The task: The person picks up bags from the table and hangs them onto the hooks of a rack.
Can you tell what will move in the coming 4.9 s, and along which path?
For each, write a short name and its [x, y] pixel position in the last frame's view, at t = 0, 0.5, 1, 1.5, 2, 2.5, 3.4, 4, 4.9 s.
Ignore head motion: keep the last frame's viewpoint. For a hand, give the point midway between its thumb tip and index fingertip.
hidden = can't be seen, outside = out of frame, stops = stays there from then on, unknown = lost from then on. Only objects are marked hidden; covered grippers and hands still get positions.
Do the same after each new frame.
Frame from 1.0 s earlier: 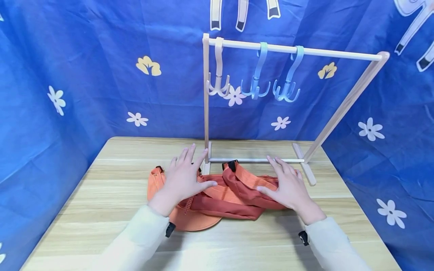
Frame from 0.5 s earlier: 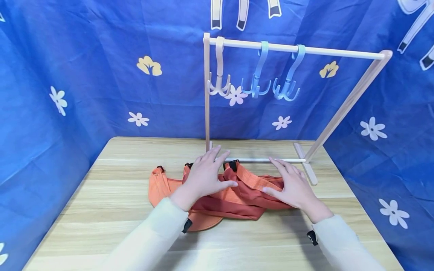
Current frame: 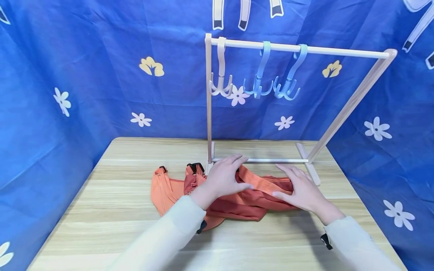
dark red waist bag with orange strap: [266, 194] [266, 194] [266, 194] [270, 195] [271, 196] [272, 195] [281, 195] [282, 192] [285, 188]
left hand: [240, 172] [252, 175] [259, 179] [259, 184] [257, 187] [257, 181] [261, 156] [265, 135] [275, 112]
right hand: [264, 180] [268, 186] [269, 190] [271, 195] [275, 195] [277, 186] [286, 159] [290, 139] [299, 109]

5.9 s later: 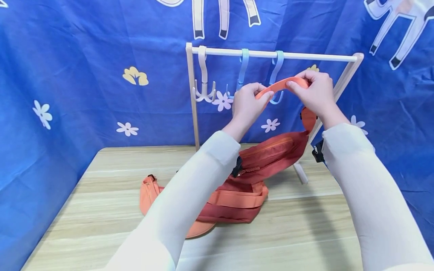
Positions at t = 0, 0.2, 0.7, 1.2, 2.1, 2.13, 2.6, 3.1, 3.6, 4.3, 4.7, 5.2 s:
dark red waist bag with orange strap: [270, 157] [273, 161] [273, 156] [272, 157] [270, 159] [270, 159] [259, 158] stops
dark red waist bag with wide orange strap: [231, 205] [231, 205] [231, 205] [231, 205] [231, 205] [231, 205] [231, 205] [231, 205] [231, 205] [231, 205] [231, 205] [218, 202]
left hand: [260, 92] [261, 91] [260, 93] [260, 96] [255, 107] [255, 108] [249, 118] [233, 133] [220, 154] [211, 182] [208, 190] [208, 197]
right hand: [279, 79] [279, 78] [276, 80] [277, 88] [280, 92] [280, 92] [281, 99] [270, 117] [251, 144] [233, 180] [230, 192] [228, 198]

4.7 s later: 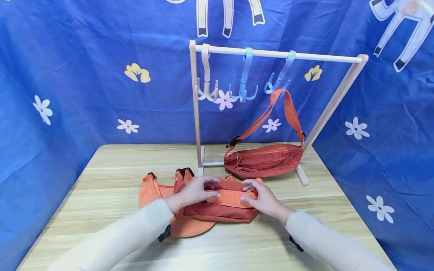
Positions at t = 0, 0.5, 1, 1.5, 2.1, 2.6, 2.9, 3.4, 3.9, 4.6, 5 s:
dark red waist bag with wide orange strap: [221, 202] [221, 204] [221, 205] [220, 204] [218, 205] [219, 205] [221, 205] [222, 204] [223, 202] [233, 191] [242, 178]
left hand: [209, 190] [208, 196] [207, 198] [206, 197] [205, 188] [205, 177] [207, 175] [207, 166] [211, 153] [224, 127] [228, 111]
right hand: [230, 191] [229, 197] [230, 201] [230, 199] [233, 188] [234, 177] [235, 173] [237, 166] [241, 153] [252, 124] [256, 107]

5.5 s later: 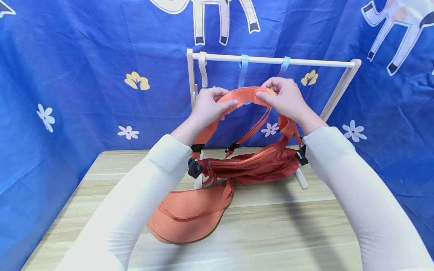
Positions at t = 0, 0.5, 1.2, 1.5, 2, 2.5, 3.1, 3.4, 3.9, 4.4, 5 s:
dark red waist bag with wide orange strap: [243, 166] [242, 166] [245, 168] [247, 170] [247, 171] [246, 175] [243, 174] stops
left hand: [225, 98] [223, 91] [229, 97] [232, 100] [233, 104] [231, 110] [219, 114] [210, 120] [194, 137] [181, 156] [172, 176]
right hand: [248, 92] [243, 84] [245, 92] [248, 96] [251, 101] [251, 106] [253, 104] [251, 108] [241, 125] [228, 148] [207, 179]

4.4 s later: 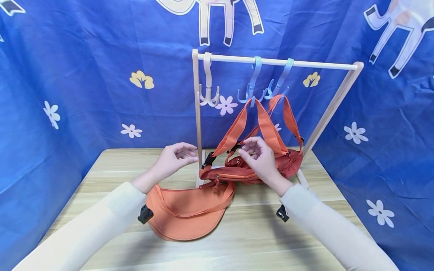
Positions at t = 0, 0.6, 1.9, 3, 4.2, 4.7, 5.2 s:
orange crescent shoulder bag: [188, 212] [188, 212] [188, 212] [186, 211] [184, 224] stops
left hand: [185, 154] [175, 174] [162, 209] [163, 214] [154, 214] [153, 208] [157, 197]
right hand: [231, 148] [209, 177] [179, 210] [178, 218] [167, 224] [170, 215] [180, 201]

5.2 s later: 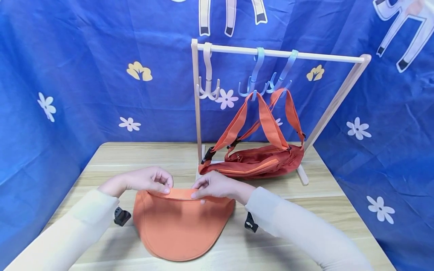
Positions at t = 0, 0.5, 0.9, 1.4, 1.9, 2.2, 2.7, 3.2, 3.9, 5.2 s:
orange crescent shoulder bag: [182, 225] [185, 235] [189, 233] [198, 213] [202, 194] [207, 185] [212, 176] [213, 175] [214, 177] [212, 180]
left hand: [155, 193] [162, 178] [167, 163] [175, 141] [184, 116] [188, 104] [192, 87] [193, 82] [194, 90] [190, 96]
right hand: [179, 197] [189, 180] [195, 165] [202, 145] [210, 118] [212, 105] [214, 85] [215, 79] [212, 89] [211, 90]

